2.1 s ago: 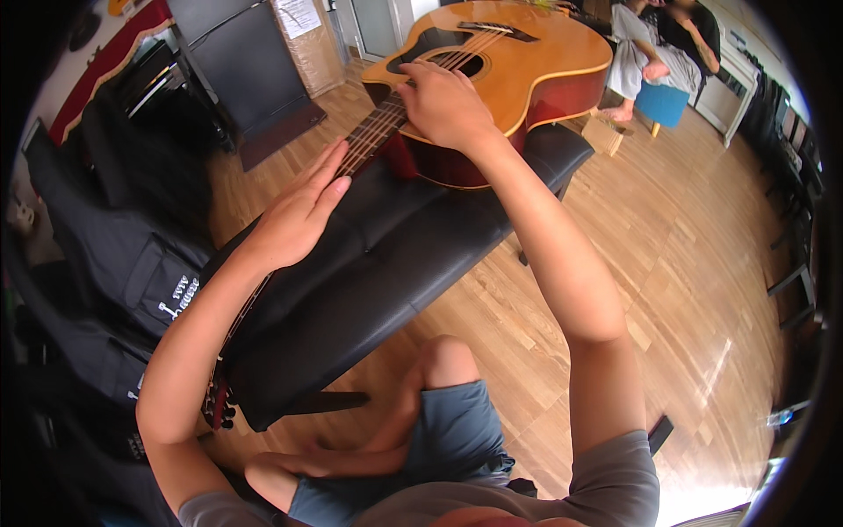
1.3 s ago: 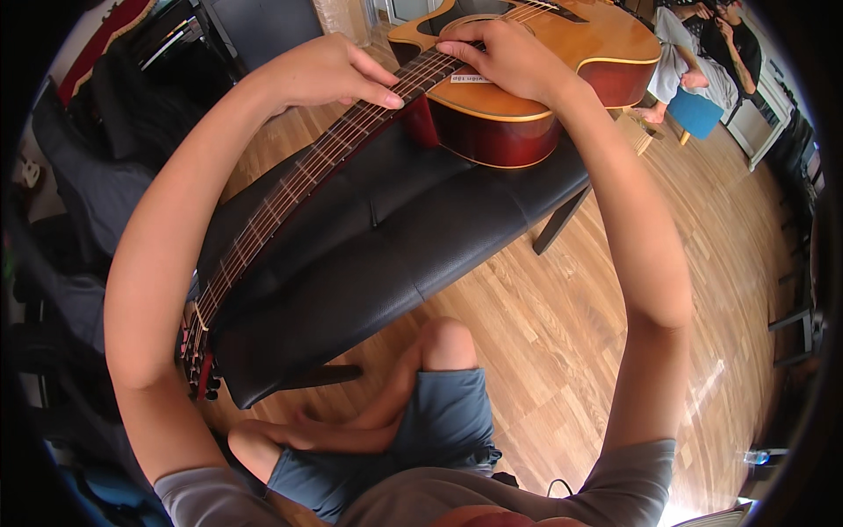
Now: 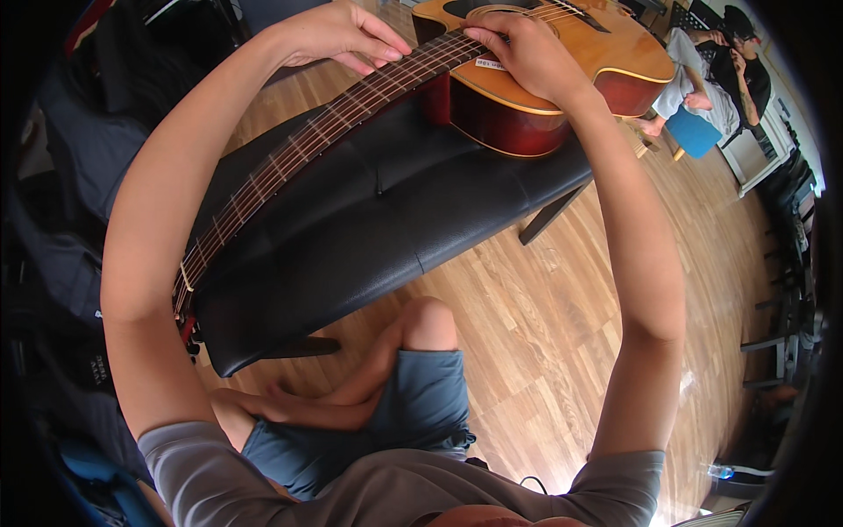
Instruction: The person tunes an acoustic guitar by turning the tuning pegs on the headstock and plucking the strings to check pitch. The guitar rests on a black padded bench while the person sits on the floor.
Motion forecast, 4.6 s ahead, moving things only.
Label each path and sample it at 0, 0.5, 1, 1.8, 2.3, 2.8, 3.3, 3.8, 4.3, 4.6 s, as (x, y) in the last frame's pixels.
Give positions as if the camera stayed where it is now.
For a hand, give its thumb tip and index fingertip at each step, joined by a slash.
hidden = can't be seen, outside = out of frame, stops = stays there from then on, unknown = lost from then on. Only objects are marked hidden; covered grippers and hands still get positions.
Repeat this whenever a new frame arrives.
left hand: (397, 56)/(402, 52) (418, 59)/(403, 64) (428, 72)/(409, 62) (440, 79)/(435, 55) (332, 64)/(331, 43) (453, 116)/(461, 63) (285, 82)/(279, 58) (83, 341)/(77, 318) (184, 364)/(181, 357) (185, 358)/(186, 352)
right hand: (471, 33)/(469, 23) (487, 24)/(483, 19) (486, 21)/(483, 24) (490, 24)/(486, 24) (485, 21)/(478, 20) (488, 25)/(486, 17) (474, 28)/(478, 19) (443, 33)/(446, 29) (441, 36)/(447, 33) (443, 40)/(449, 32)

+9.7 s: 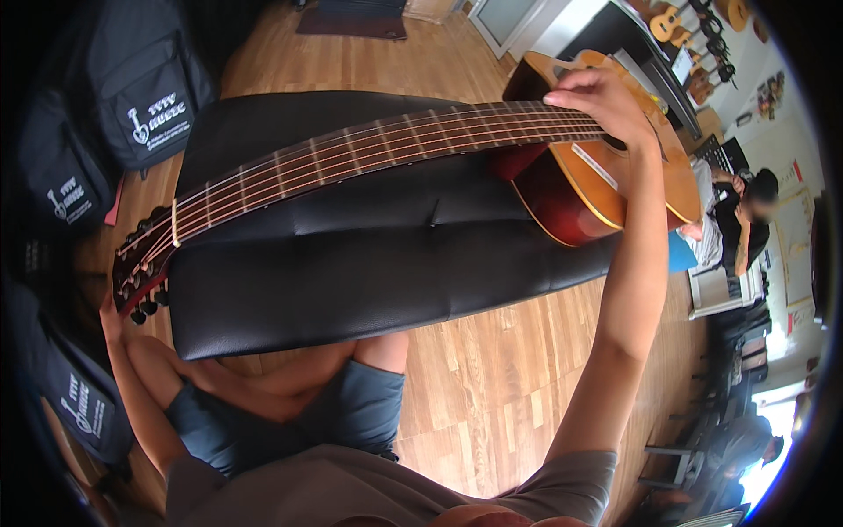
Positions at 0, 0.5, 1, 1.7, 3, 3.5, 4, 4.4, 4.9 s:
left hand: (115, 289)/(122, 287) (111, 261)/(122, 266) (136, 196)/(148, 197) (148, 229)/(164, 221) (150, 232)/(163, 225) (140, 246)/(154, 231) (135, 234)/(148, 227) (150, 228)/(163, 223) (146, 224)/(167, 205)
right hand: (547, 99)/(557, 101) (572, 106)/(579, 105) (586, 114)/(592, 108) (588, 116)/(595, 110) (582, 114)/(589, 108) (570, 110)/(578, 106) (569, 102)/(577, 101) (594, 118)/(598, 111) (597, 114)/(600, 108)

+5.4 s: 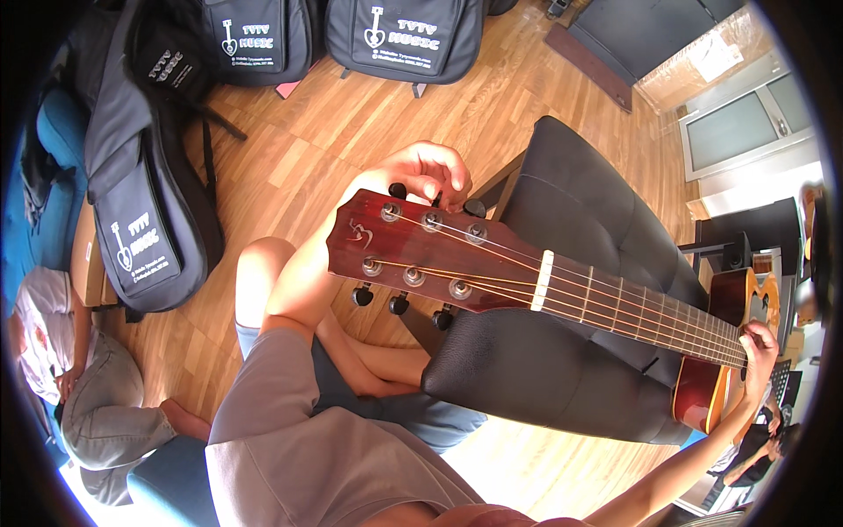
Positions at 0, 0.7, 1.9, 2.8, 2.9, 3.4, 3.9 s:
left hand: (421, 186)/(449, 190) (434, 173)/(465, 183) (445, 183)/(467, 185) (417, 191)/(410, 189) (417, 192)/(410, 189) (413, 193)/(420, 188) (411, 182)/(423, 188)

